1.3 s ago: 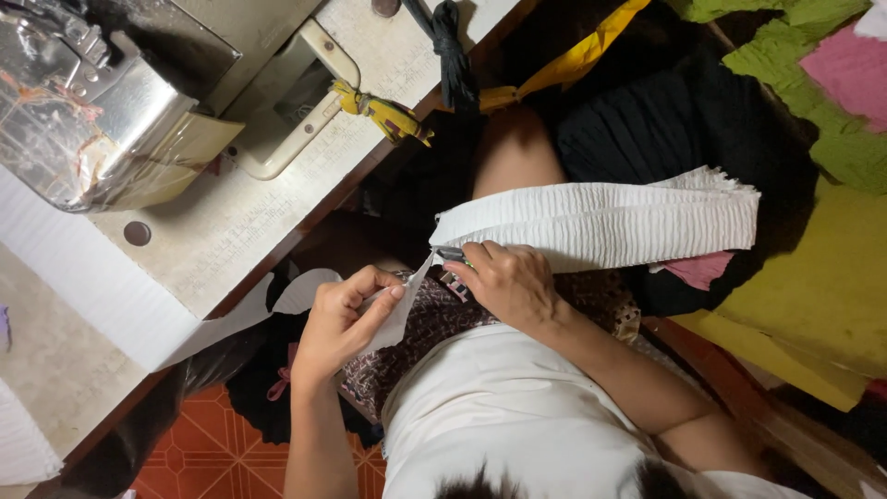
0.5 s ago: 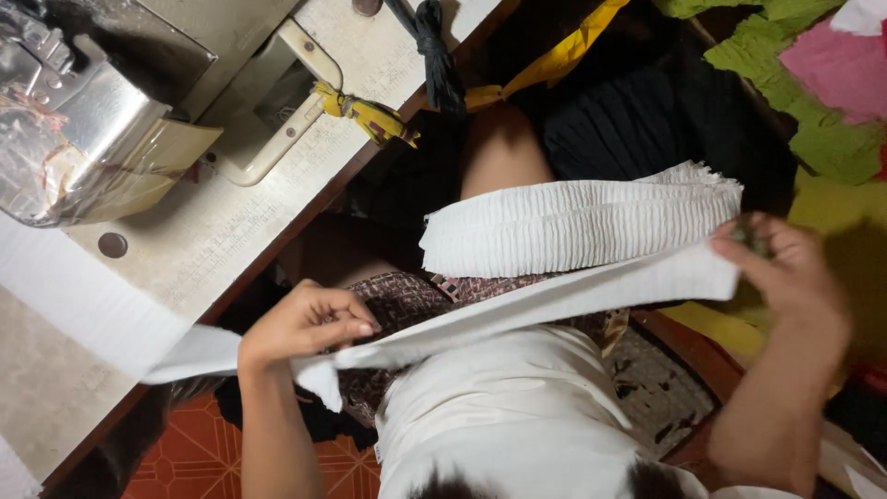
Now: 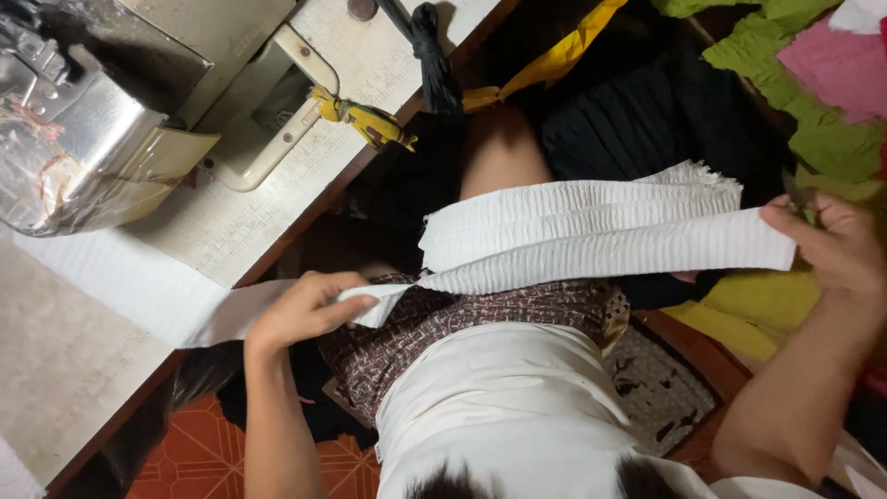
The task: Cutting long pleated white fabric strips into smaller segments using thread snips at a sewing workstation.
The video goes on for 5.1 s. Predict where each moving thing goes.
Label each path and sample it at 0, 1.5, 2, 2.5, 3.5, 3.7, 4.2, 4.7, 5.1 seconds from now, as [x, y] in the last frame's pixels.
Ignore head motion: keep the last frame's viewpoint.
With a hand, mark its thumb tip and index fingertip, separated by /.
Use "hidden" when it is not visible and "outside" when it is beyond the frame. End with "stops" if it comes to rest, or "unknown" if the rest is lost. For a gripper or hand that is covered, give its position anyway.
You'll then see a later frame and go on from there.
green-handled thread snips: [801, 202] [424, 260] [531, 275] [844, 214] [455, 256] [478, 307] [815, 208] [679, 201] [432, 262]
long white pleated fabric strip: [554, 261] [369, 288] [388, 310] [545, 250] [362, 301] [343, 316] [532, 279] [383, 288] [312, 287]
left hand: [372, 300]/[368, 310] [377, 269]/[382, 279] [439, 320]/[443, 330] [351, 285]/[348, 302] [376, 286]/[385, 290] [440, 331]/[449, 330] [367, 313]/[368, 319] [393, 262]/[397, 271] [402, 270]/[397, 280]
right hand: [762, 214]/[769, 207] [420, 272]/[441, 260] [495, 293]/[496, 285] [808, 195]/[828, 202] [439, 275]/[449, 240] [457, 331]/[446, 286] [773, 209]/[778, 205] [642, 198]/[678, 184] [425, 274]/[441, 256]

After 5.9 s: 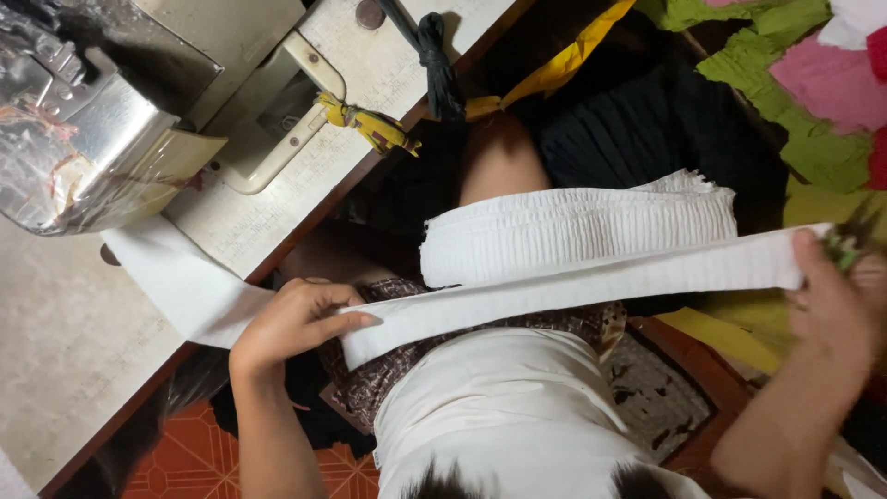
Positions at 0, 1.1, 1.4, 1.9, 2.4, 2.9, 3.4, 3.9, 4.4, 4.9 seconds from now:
green-handled thread snips: [845, 243] [427, 263] [483, 282] [862, 273] [754, 224] [425, 265] [642, 246] [771, 200] [447, 271] [482, 302]
long white pleated fabric strip: [541, 294] [289, 303] [308, 293] [552, 309] [413, 262] [289, 304] [433, 285] [510, 253] [299, 304] [329, 300]
left hand: [373, 320]/[354, 324] [402, 274]/[398, 284] [441, 299]/[430, 306] [358, 342]/[337, 340] [388, 275]/[385, 275] [396, 283]/[391, 285] [431, 315]/[408, 280] [371, 264]/[373, 271] [390, 268]/[388, 275] [440, 310]/[443, 291]
right hand: [789, 232]/[805, 235] [421, 275]/[440, 262] [454, 323]/[448, 260] [803, 258]/[823, 257] [712, 204]/[762, 202] [428, 276]/[439, 260] [605, 252]/[614, 246] [739, 200]/[759, 202] [439, 280]/[454, 259] [447, 326]/[448, 291]

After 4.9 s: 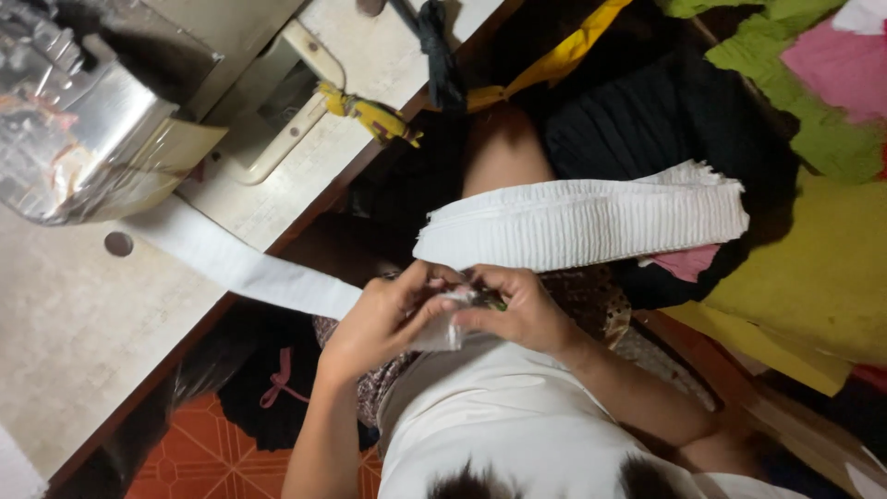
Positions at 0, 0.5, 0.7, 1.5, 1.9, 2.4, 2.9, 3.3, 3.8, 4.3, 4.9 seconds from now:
green-handled thread snips: [488, 298] [814, 200] [763, 202] [468, 261] [729, 233] [769, 197] [439, 253] [486, 272] outside [763, 212] [432, 260]
long white pleated fabric strip: [333, 297] [527, 260] [509, 244] [291, 310] [488, 283] [501, 241] [302, 291] [330, 294] [547, 273] [486, 250] [295, 293]
left hand: [445, 306]/[448, 287] [367, 294]/[370, 295] [370, 256]/[374, 261] [405, 289]/[406, 292] [390, 314]/[354, 323] [384, 243]/[387, 243] [402, 268]/[399, 270] [469, 307]/[451, 270] [369, 318]/[366, 307] [360, 236]/[356, 244] [376, 261]/[376, 278]
right hand: [452, 322]/[453, 287] [779, 191]/[784, 201] [740, 191]/[769, 191] [447, 286]/[453, 245] [681, 236]/[687, 225] [740, 193]/[763, 194] [438, 266]/[451, 245] [463, 291]/[467, 285] [856, 224]/[847, 228] [745, 211]/[758, 201] [428, 273]/[444, 257]

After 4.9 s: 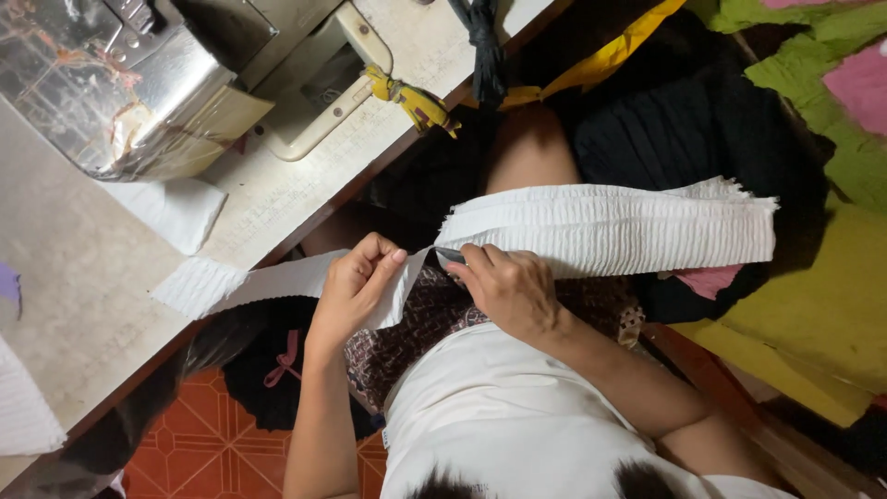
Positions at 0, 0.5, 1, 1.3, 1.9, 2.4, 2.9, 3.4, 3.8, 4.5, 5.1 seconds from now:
green-handled thread snips: [455, 256] [579, 273] [782, 217] [767, 223] [456, 256] [508, 312] [880, 245] [709, 220] [452, 247] [849, 222] [549, 267]
long white pleated fabric strip: [319, 277] [432, 299] [504, 244] [411, 268] [313, 266] [354, 264] [571, 284] [394, 278] [316, 290] [553, 261] [401, 279]
left hand: [400, 253]/[399, 270] [461, 306]/[440, 304] [405, 255]/[407, 249] [421, 259]/[417, 266] [419, 251]/[407, 251] [456, 259]/[472, 249] [370, 303]/[365, 312] [408, 253]/[402, 267] [412, 263]/[410, 273] [390, 278]/[380, 284] [410, 266]/[406, 276]
right hand: [449, 269]/[466, 255] [543, 297]/[551, 276] [754, 219]/[762, 222] [719, 202]/[772, 195] [455, 270]/[465, 253] [482, 298]/[475, 292] [842, 232]/[853, 236] [672, 211]/[717, 202] [452, 260]/[464, 248] [801, 218]/[810, 230] [544, 254]/[551, 234]

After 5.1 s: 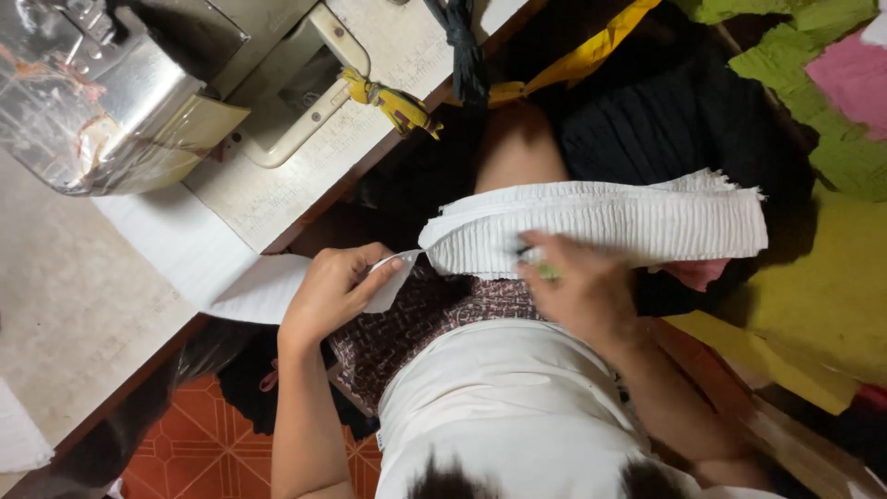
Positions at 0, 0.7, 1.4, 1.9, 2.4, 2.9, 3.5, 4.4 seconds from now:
green-handled thread snips: [538, 263] [591, 263] [776, 218] [438, 257] [626, 246] [813, 222] [439, 256] outside
long white pleated fabric strip: [388, 280] [409, 302] [449, 252] [302, 290] [446, 278] [535, 248] [388, 287] [617, 266]
left hand: [397, 266]/[394, 276] [446, 318]/[426, 330] [396, 252]/[392, 265] [405, 259]/[407, 271] [433, 290]/[432, 271] [366, 258]/[365, 264] [404, 268]/[401, 269] [378, 300]/[379, 304]
right hand: [532, 251]/[539, 230] [553, 282]/[560, 271] [733, 201]/[790, 198] [440, 271]/[449, 253] [591, 253]/[599, 243] [784, 211]/[795, 216] [442, 272]/[450, 248] [851, 225]/[846, 243]

